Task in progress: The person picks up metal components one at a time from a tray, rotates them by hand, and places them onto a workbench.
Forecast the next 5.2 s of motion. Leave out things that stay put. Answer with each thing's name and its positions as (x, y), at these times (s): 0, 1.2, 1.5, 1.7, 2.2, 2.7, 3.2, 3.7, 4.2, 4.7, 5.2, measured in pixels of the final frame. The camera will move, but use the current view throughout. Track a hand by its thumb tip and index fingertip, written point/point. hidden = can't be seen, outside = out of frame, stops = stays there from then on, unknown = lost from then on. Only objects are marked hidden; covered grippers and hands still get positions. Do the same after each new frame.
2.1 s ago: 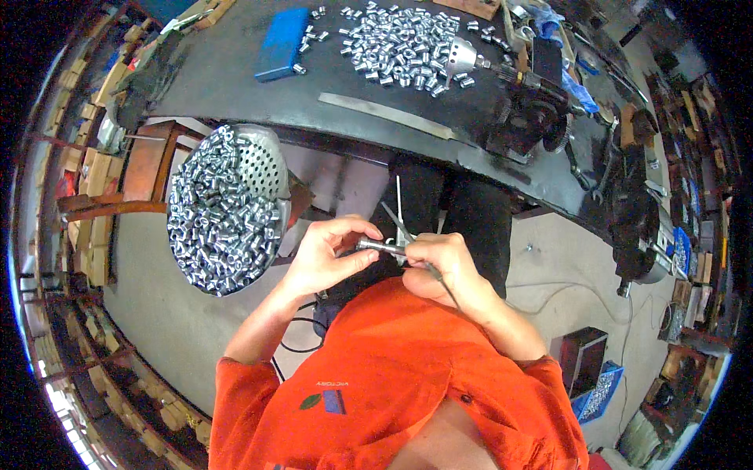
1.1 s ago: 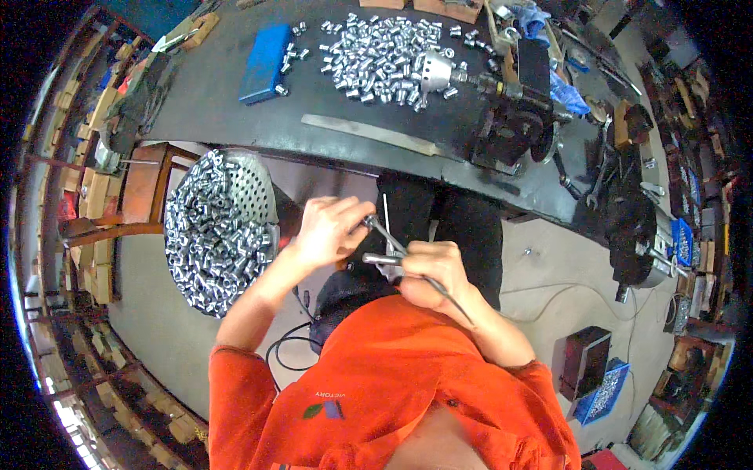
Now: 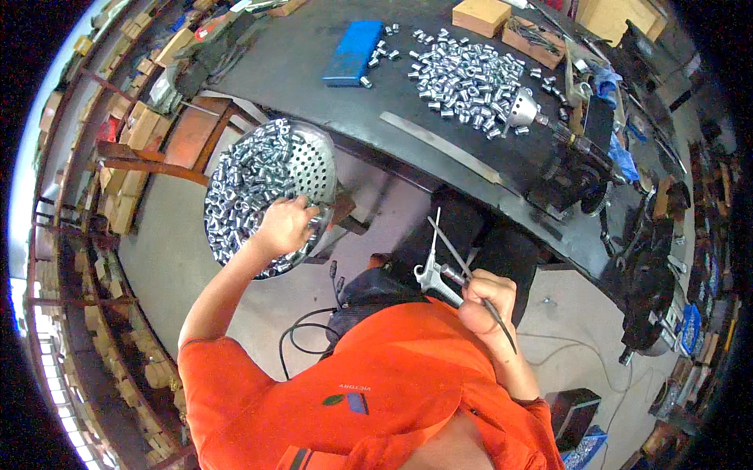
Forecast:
thin metal hand file: (473, 280) (453, 285) (447, 284) (457, 288) (449, 312) (470, 277) (480, 283) (467, 287) (455, 279) (450, 276) (471, 295)
cylindrical steel plug gauge: (456, 276) (426, 274) (424, 274) (430, 275) (421, 314) (449, 271) (462, 276) (447, 280) (427, 265) (425, 264) (447, 293)
small silver metal sleeve: (313, 219) (391, 259) (400, 263) (398, 263) (388, 244) (426, 202) (384, 90) (425, 123) stops
small silver metal sleeve: hidden hidden hidden hidden hidden hidden hidden (298, 202) (387, 238) (409, 255) (394, 219)
left hand: (307, 229)/(313, 212) (393, 238)/(404, 260) (407, 269)/(412, 260) (403, 268)/(407, 255) (389, 250)/(395, 236) (424, 207)/(432, 195) (402, 100)/(403, 88) (297, 208)/(298, 198) (385, 250)/(392, 236) (405, 266)/(420, 248) (394, 226)/(401, 213)
right hand: (471, 295)/(487, 301) (437, 309)/(454, 302) (430, 305)/(444, 299) (441, 308)/(460, 301) (436, 343)/(461, 334) (455, 301)/(472, 299) (465, 302)/(483, 306) (454, 308)/(473, 307) (437, 299)/(456, 294) (433, 293)/(448, 289) (456, 323)/(483, 317)

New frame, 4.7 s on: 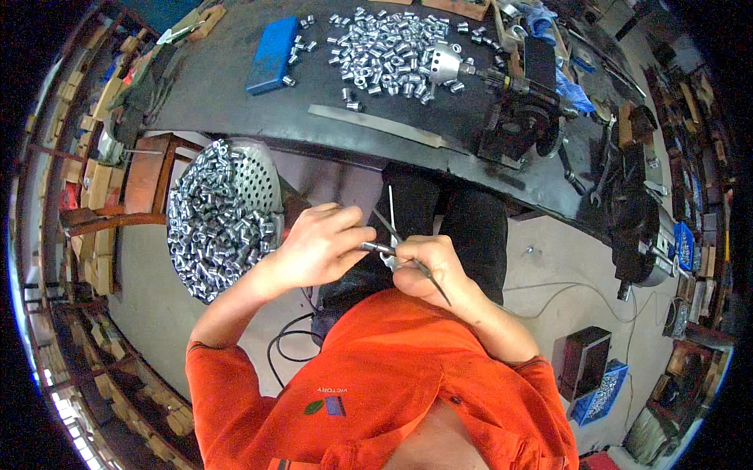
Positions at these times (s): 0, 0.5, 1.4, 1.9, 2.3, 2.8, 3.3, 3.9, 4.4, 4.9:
thin metal hand file: (412, 255) (436, 271) (460, 239) (444, 245) (444, 250) (440, 256) (443, 256) (415, 263) (408, 259) (429, 275)
cylindrical steel plug gauge: (384, 249) (410, 274) (438, 234) (426, 242) (423, 245) (420, 249) (419, 249) (380, 255) (383, 253) (399, 277)
small silver metal sleeve: (364, 244) (342, 211) (393, 110) hidden hidden hidden hidden hidden hidden hidden
small silver metal sleeve: hidden hidden hidden hidden hidden hidden (255, 195) (346, 248) (361, 246) (337, 221)
left hand: (363, 256)/(372, 235) (344, 218)/(347, 203) (389, 116)/(391, 103) (257, 179)/(262, 164) (254, 219)/(262, 204) (259, 216)/(264, 207) (258, 200)/(258, 189) (335, 225)/(356, 249) (365, 253)/(370, 240) (343, 226)/(343, 212)
right hand: (399, 277)/(413, 269) (427, 303)/(454, 290) (447, 256)/(463, 259) (436, 265)/(452, 266) (434, 269)/(451, 269) (434, 269)/(446, 271) (432, 270)/(447, 271) (400, 287)/(416, 276) (395, 281)/(409, 274) (416, 308)/(441, 293)

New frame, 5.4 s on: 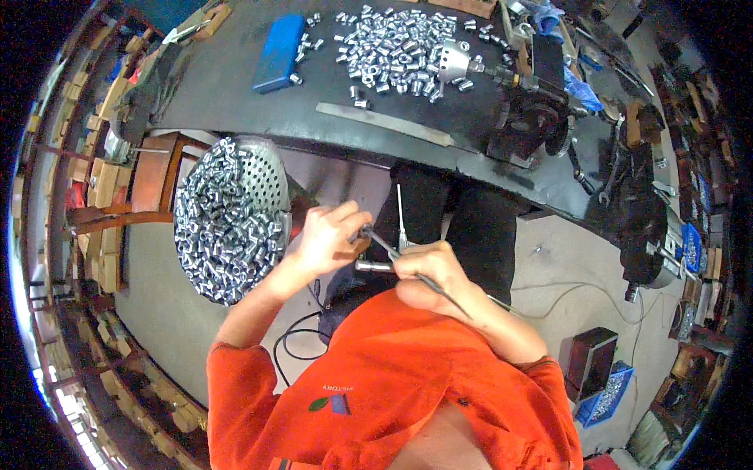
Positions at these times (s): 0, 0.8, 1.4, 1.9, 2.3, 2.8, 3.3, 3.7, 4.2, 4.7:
thin metal hand file: (418, 273) (456, 257) (460, 254) (462, 258) (439, 255) (419, 247) (430, 249) (441, 270) (434, 247) (466, 242)
cylindrical steel plug gauge: (378, 267) (435, 252) (442, 250) (441, 251) (412, 251) (392, 243) (404, 240) (413, 274) (398, 232) (442, 232)
small silver metal sleeve: (364, 231) (392, 95) hidden hidden hidden hidden hidden hidden hidden hidden
small silver metal sleeve: hidden hidden hidden (277, 217) (338, 224) (370, 238) (379, 230) (359, 205) (389, 196) (408, 101)
left hand: (363, 241)/(365, 222) (386, 104)/(390, 95) (273, 167)/(282, 147) (270, 217)/(265, 213) (339, 238)/(339, 218) (369, 246)/(372, 230) (383, 241)/(389, 228) (360, 212)/(361, 194) (384, 204)/(390, 186) (400, 107)/(410, 92)
right hand: (401, 289)/(420, 282) (443, 279)/(465, 277) (455, 271)/(467, 273) (451, 274)/(466, 274) (428, 280)/(450, 273) (406, 270)/(416, 263) (417, 266)/(427, 261) (433, 303)/(457, 288) (417, 262)/(431, 256) (456, 261)/(470, 264)

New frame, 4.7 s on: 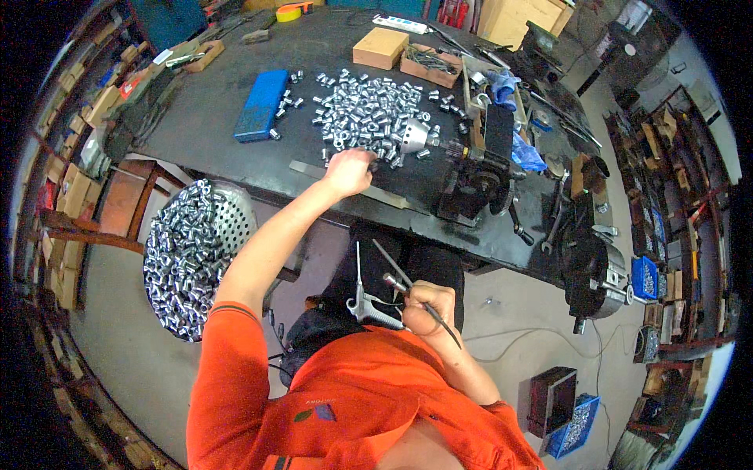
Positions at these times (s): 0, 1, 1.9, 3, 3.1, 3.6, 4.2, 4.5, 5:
thin metal hand file: (418, 291) (412, 296) (403, 302) (378, 302) (381, 302) (403, 315) (377, 311) (404, 294) (415, 298)
cylindrical steel plug gauge: (397, 283) (394, 291) (381, 296) (354, 294) (357, 294) (378, 317) (340, 302) (379, 292) (393, 293)
small silver metal sleeve: hidden hidden (237, 254) (337, 290) (338, 286) (316, 262) (333, 275) (331, 228) (356, 163)
left hand: (364, 171)/(374, 157) (230, 265)/(237, 261) (233, 261)/(237, 251) (338, 292)/(346, 287) (344, 293)/(350, 287) (320, 266)/(321, 256) (327, 286)/(334, 266) (332, 235)/(332, 223) (351, 165)/(356, 155)
right hand: (409, 308)/(421, 310) (401, 313)/(416, 314) (390, 319)/(409, 318) (367, 318)/(375, 312) (367, 317)/(379, 312) (392, 342)/(417, 330) (361, 325)/(378, 319) (392, 315)/(411, 312) (405, 314)/(421, 315)

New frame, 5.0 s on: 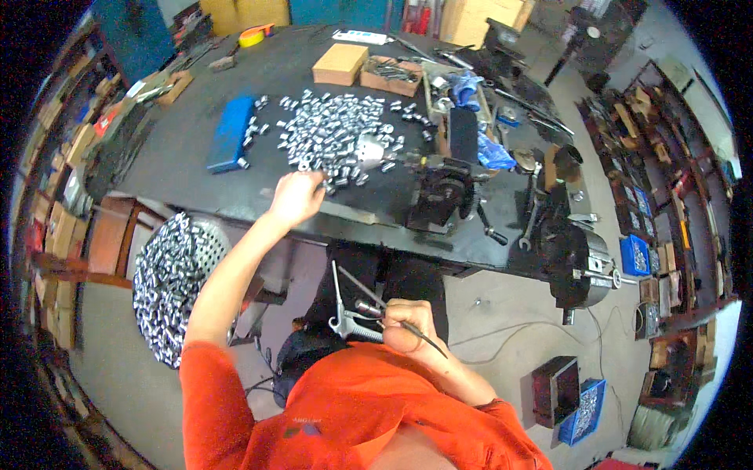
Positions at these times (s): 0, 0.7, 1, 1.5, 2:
thin metal hand file: (393, 311) (398, 328) (388, 329) (390, 330) (402, 322)
cylindrical steel plug gauge: (371, 309) (372, 321) (368, 326) (366, 326) (383, 316)
left hand: (319, 187)/(323, 177) (492, 404)/(502, 377) (482, 452)/(515, 420) (414, 465)/(440, 465) (197, 270)/(199, 248)
right hand: (385, 328)/(401, 328) (385, 349)/(402, 340) (382, 348)/(397, 343) (380, 347)/(394, 344) (390, 337)/(408, 336)

